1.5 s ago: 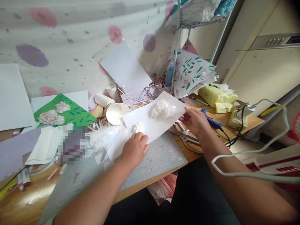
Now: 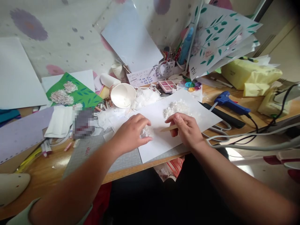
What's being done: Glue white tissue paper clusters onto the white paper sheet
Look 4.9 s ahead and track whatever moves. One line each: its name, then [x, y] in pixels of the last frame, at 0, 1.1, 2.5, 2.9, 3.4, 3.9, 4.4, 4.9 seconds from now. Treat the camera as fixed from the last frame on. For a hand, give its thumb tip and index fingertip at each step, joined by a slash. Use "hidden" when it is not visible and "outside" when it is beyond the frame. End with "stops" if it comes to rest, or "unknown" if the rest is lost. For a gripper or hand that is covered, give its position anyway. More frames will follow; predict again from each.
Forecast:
blue hot glue gun: [230, 103] [230, 103] [221, 98] [222, 99] [193, 122] [170, 144] [171, 147] [170, 147]
wooden craft stick: [169, 129] [167, 135] [174, 114] stops
left hand: [151, 140]/[151, 129] [147, 135]/[148, 132] [150, 130]/[154, 128] stops
right hand: [174, 116]/[169, 126] [160, 135]/[158, 136] [218, 107]/[219, 97] [229, 104]/[230, 100] [186, 135]/[184, 128] [170, 153]/[174, 155] [172, 153]/[173, 153] [174, 154]/[176, 153]

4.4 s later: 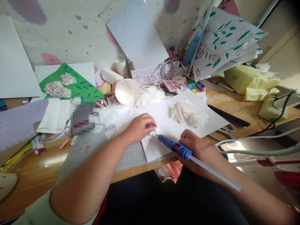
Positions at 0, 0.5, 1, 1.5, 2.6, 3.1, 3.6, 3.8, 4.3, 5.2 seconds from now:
blue hot glue gun: [176, 147] [176, 145] [177, 141] [177, 148] [175, 151] [176, 145] [186, 125] [190, 116] [233, 90] [231, 102]
left hand: [155, 128]/[156, 128] [155, 128]/[156, 128] [154, 128]/[155, 130] [158, 136]/[156, 130] [152, 132]/[155, 130] [152, 133]/[156, 130] [144, 122]/[151, 119] [142, 120]/[148, 117] [140, 113]/[141, 113] [155, 188]/[164, 173]
right hand: [180, 152]/[180, 152] [182, 153]/[184, 152] [181, 148]/[184, 151] [181, 154]/[186, 155] [183, 154]/[185, 157] [182, 151]/[185, 153] unknown

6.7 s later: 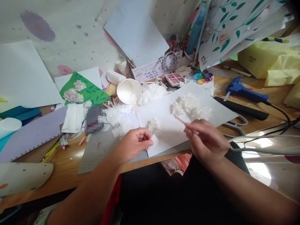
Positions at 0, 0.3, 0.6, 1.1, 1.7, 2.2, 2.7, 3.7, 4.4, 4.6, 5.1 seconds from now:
wooden craft stick: [185, 124] [165, 146] [166, 144] [162, 142] [160, 141] [158, 140] [164, 137] [159, 142] [160, 144] stops
left hand: [152, 141]/[149, 142] [151, 136]/[152, 138] [149, 135]/[149, 136] [152, 133]/[154, 135] [153, 132]/[155, 133] [152, 134]/[157, 129] [149, 132]/[155, 133] [123, 118]/[124, 119] [154, 133]/[152, 118] [157, 129]/[158, 119] [157, 128]/[159, 122]
right hand: [186, 134]/[184, 126] [172, 160]/[165, 154] [177, 158]/[170, 153] [168, 158]/[163, 151] [164, 155]/[159, 148] [161, 152]/[157, 147] [171, 152]/[166, 146] [166, 157]/[160, 150] stops

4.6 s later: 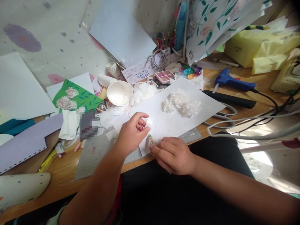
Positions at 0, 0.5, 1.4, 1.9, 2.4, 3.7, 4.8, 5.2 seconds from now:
wooden craft stick: [151, 141] [151, 143] [154, 135] [157, 136] [156, 138] [159, 135] stops
left hand: [148, 128]/[148, 118] [148, 127]/[150, 121] [146, 132]/[151, 129] [144, 143]/[151, 141] [113, 135]/[113, 133] [145, 131]/[149, 134] [142, 137]/[148, 138] [144, 137]/[149, 138]
right hand: [156, 155]/[151, 150] [157, 154]/[152, 150] [161, 144]/[156, 141] [167, 144]/[160, 140] [164, 145]/[157, 142] [167, 143]/[161, 139] stops

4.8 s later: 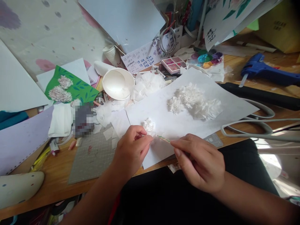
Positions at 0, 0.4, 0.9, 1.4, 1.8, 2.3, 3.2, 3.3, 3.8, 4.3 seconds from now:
wooden craft stick: [167, 141] [168, 142] [167, 135] [167, 137] [160, 137] [165, 138] [161, 136] [160, 137] [158, 142] [159, 140]
left hand: [145, 140]/[152, 141] [147, 140]/[153, 141] [147, 143]/[153, 144] [145, 144]/[151, 143] [146, 143]/[151, 140] [147, 137]/[150, 138] [145, 133]/[147, 135] [146, 133]/[148, 135] [145, 132]/[148, 133] [144, 130]/[147, 132]
right hand: [180, 151]/[172, 146] [180, 151]/[172, 148] [180, 137]/[175, 135] [179, 141]/[174, 137] [176, 145]/[169, 140] [180, 145]/[172, 140] [177, 147]/[170, 140] [175, 147]/[168, 142] [172, 150]/[163, 146] [175, 150]/[164, 146]

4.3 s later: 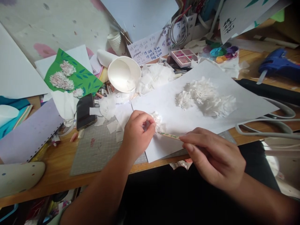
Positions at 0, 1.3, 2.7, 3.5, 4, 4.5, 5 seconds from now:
wooden craft stick: [172, 136] [177, 150] [177, 149] [182, 132] [175, 129] [165, 132] [158, 126]
left hand: [152, 126]/[154, 128] [113, 111]/[109, 105] [107, 109]/[108, 110] [153, 125]/[154, 128] [154, 131]/[156, 136] [154, 129]/[155, 134] [150, 128]/[151, 129]
right hand: [189, 148]/[179, 143] [201, 158]/[194, 158] [199, 156]/[193, 156] [204, 136]/[199, 133] [193, 129]/[188, 129] [178, 131]/[173, 135] [155, 121]/[159, 127]

